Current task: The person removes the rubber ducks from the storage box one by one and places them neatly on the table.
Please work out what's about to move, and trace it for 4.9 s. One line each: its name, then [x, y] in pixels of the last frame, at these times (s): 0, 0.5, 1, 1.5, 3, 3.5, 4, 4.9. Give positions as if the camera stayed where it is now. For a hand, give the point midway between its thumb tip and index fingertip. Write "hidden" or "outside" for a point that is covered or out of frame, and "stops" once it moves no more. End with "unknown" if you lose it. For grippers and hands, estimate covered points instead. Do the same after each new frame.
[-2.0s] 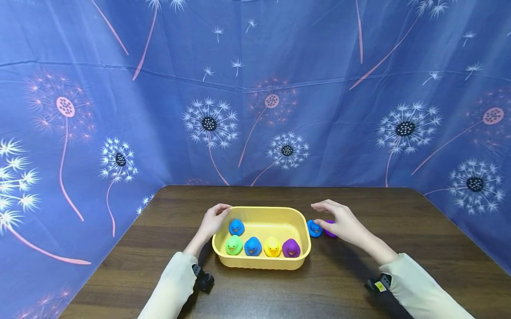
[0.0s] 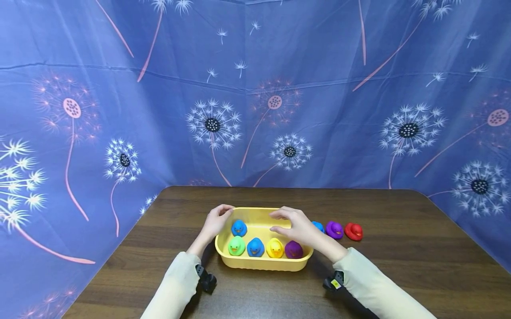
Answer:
right hand: [274, 224] [266, 225] [258, 224] [249, 223] [240, 226] [239, 227] [242, 230] [245, 234]

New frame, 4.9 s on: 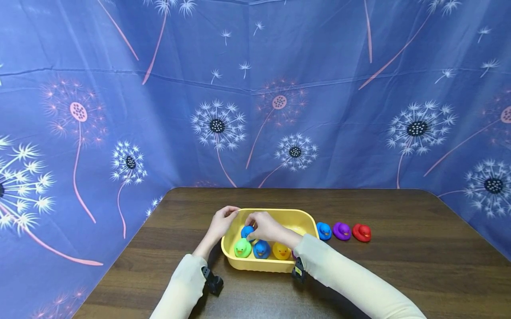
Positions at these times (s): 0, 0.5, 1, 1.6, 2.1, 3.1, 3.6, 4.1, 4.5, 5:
blue rubber duck: [248, 233] [250, 232] [253, 231] [260, 229] [268, 229] [284, 229] [296, 225] [308, 226] [315, 227] [326, 226]
right hand: [250, 235] [250, 231] [253, 230] [260, 228] [269, 228] [285, 227] [298, 225] [311, 225] [319, 226] [332, 226]

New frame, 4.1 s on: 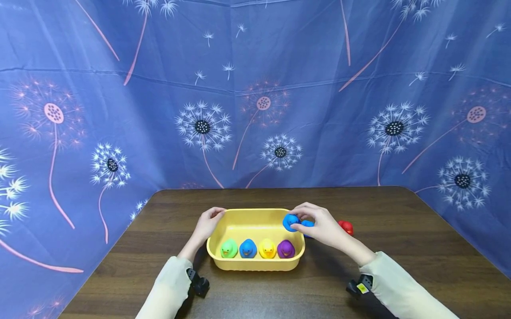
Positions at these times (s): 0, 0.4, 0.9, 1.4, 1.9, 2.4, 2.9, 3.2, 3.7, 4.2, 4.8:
blue rubber duck: [291, 223] [298, 224] [309, 222] [322, 222] [333, 223] [342, 221] [352, 219] [356, 219] [361, 223] [363, 228] [361, 230]
right hand: [295, 222] [303, 224] [315, 223] [329, 222] [341, 222] [351, 221] [361, 220] [364, 220] [369, 223] [372, 226] [370, 230]

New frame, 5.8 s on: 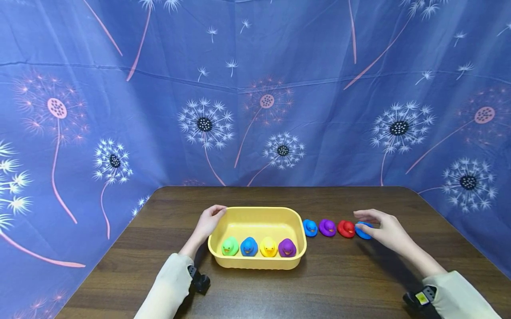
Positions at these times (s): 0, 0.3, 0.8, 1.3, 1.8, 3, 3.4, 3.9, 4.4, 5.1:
right hand: [362, 222] [355, 223] [341, 225] [324, 225] [308, 229] [288, 247] [288, 249] [287, 249] [288, 252] [288, 244]

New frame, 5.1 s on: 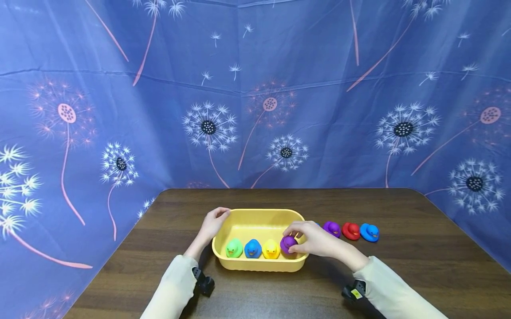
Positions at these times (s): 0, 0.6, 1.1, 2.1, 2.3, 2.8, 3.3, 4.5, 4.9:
purple rubber duck: [289, 245] [292, 236] [298, 233] [312, 234] [314, 235] [319, 239] [321, 247] [318, 252] [318, 255]
right hand: [292, 246] [297, 239] [302, 235] [317, 236] [321, 237] [326, 240] [328, 249] [324, 254] [324, 250]

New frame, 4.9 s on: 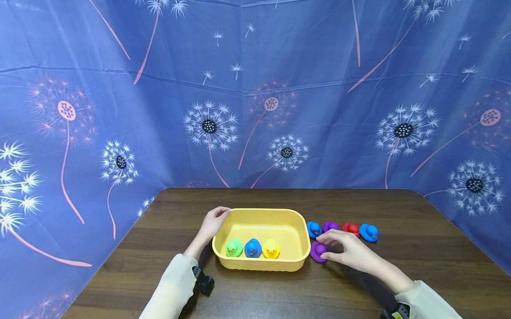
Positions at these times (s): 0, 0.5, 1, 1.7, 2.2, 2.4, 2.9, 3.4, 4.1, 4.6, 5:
right hand: [325, 251] [321, 241] [306, 237] [285, 242] [272, 245] [270, 246] [271, 248] [271, 250] [273, 250] [273, 248] [272, 246]

